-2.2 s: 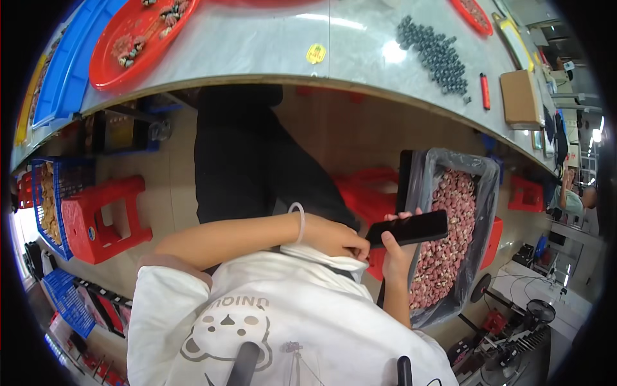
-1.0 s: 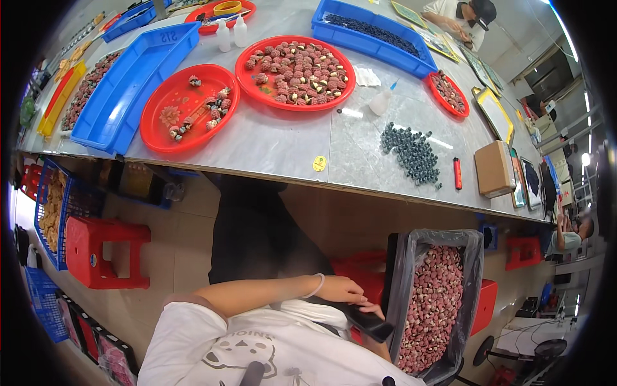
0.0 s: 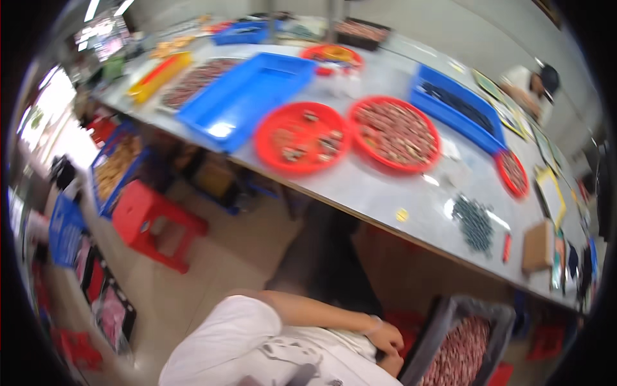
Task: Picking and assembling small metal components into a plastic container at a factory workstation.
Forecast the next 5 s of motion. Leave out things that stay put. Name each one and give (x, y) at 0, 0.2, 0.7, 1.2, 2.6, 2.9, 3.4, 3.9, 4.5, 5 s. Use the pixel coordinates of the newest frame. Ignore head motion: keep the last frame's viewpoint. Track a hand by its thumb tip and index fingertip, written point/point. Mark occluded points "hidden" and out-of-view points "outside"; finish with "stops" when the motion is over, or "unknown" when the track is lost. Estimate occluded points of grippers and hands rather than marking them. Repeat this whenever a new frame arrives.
small dark bottle with yellow-striped label: hidden hidden hidden hidden hidden hidden hidden (404, 263) (378, 288) (378, 284)
silver screw cap: hidden hidden hidden hidden hidden hidden hidden (419, 266) (390, 284) (391, 278)
left hand: (394, 357)/(388, 351) (398, 364)/(393, 357) (397, 346)/(398, 340) (385, 322)/(387, 322) (370, 285)/(378, 274) (373, 282)/(379, 273) (373, 288)/(379, 277) (391, 280)/(393, 247) (377, 303)/(388, 285) (381, 298)/(388, 282)
right hand: (375, 345)/(376, 342) (373, 325)/(373, 321) (389, 322)/(388, 317) (415, 263)/(423, 255) (455, 256)/(461, 255) (463, 247)/(469, 246) (458, 241)/(464, 239) (413, 266)/(422, 261) (380, 295)/(390, 270) (384, 285)/(394, 262)

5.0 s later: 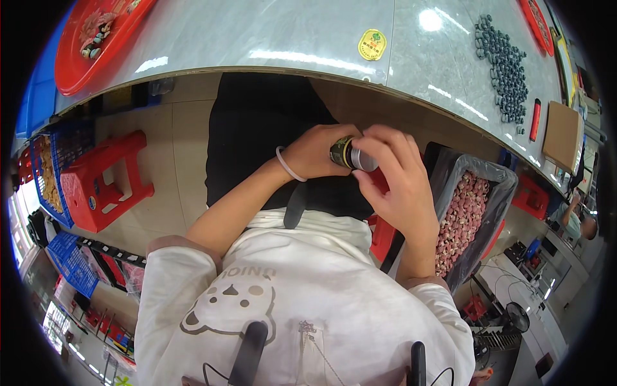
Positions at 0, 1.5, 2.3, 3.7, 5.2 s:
silver screw cap: (364, 159) (367, 165) (371, 167) (476, 83) (476, 83)
small foil scrap: hidden hidden hidden (360, 155) (430, 162)
right hand: (353, 175)/(366, 134) (371, 188)/(360, 174) (364, 184)/(372, 153) (372, 163)/(373, 155) (440, 160)/(442, 163)

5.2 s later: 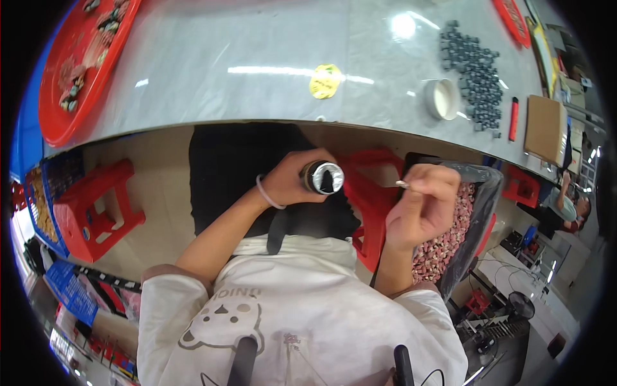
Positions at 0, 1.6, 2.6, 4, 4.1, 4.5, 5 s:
small foil scrap: (402, 183) (465, 134) stops
large foil seal piece: (331, 171) (335, 172) (341, 168) (349, 172) stops
right hand: (413, 180)/(415, 182) (474, 151)/(479, 135) (349, 187)/(364, 174) (355, 185)/(363, 176) (351, 186)/(361, 177) (350, 185)/(359, 184) (354, 180)/(358, 177)

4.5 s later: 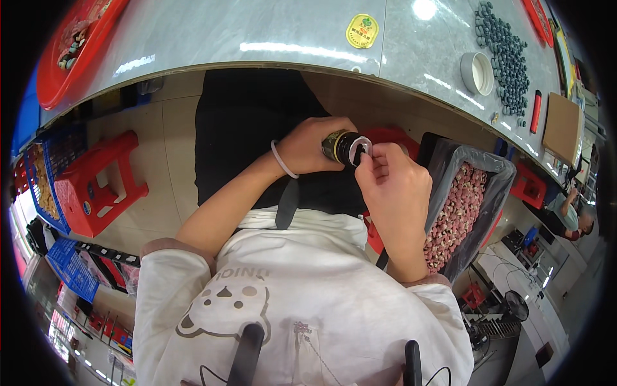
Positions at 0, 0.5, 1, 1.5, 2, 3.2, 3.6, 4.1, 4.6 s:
narrow foil seal piece: hidden hidden (350, 139) (353, 141) (353, 143) (353, 154) (355, 158) stops
left hand: (348, 167)/(354, 140) (347, 165)/(353, 139) (346, 163)/(355, 138) (346, 166)/(355, 141) (345, 167)/(354, 141) (343, 175)/(358, 149) stops
right hand: (367, 157)/(377, 157) (371, 152)/(376, 150) (376, 151)/(379, 140) (379, 151)/(381, 144) (376, 154)/(380, 151) (387, 143)/(386, 127) (378, 144)/(377, 140) (375, 137)/(372, 134) (365, 135)/(366, 132)

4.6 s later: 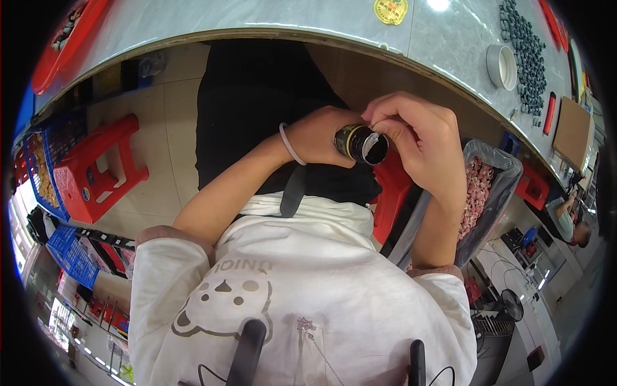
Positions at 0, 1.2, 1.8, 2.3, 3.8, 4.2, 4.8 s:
small dark bottle with yellow-striped label: (358, 143) (353, 136) (348, 127) (344, 127) (348, 130) stops
large foil seal piece: (374, 129) (405, 144) (415, 142) (511, 143) (517, 115) (509, 117) (512, 122)
narrow foil seal piece: (367, 146) (359, 136) (349, 123) (341, 123) (350, 127) stops
left hand: (353, 162)/(367, 138) (353, 157)/(367, 130) (356, 152)/(367, 126) stops
right hand: (383, 121)/(384, 117) (418, 136)/(417, 128) (432, 137)/(426, 119) (518, 147)/(522, 139) (524, 119)/(540, 112) (523, 118)/(539, 106) (525, 119)/(542, 110)

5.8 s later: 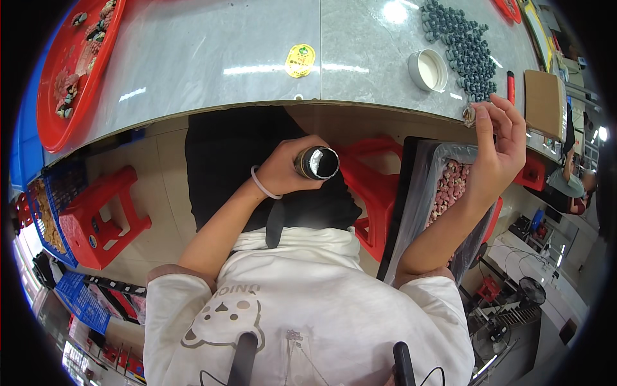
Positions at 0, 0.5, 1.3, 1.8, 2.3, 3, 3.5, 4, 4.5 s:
small dark bottle with yellow-striped label: (315, 163) (315, 163) (314, 159) (314, 161) (314, 163) (315, 165) (318, 164) (315, 162) (304, 182)
narrow foil seal piece: (316, 161) (316, 161) (318, 162) (319, 164) (319, 168) (319, 176) (319, 181) (343, 178) (361, 170)
right hand: (483, 107)/(494, 97) (488, 112)/(497, 100) (337, 177)/(346, 162) (324, 171)/(331, 162) (326, 166)/(333, 166) (327, 172)/(329, 169) (325, 179)/(331, 174) (343, 181)/(349, 174) (369, 170)/(371, 167)

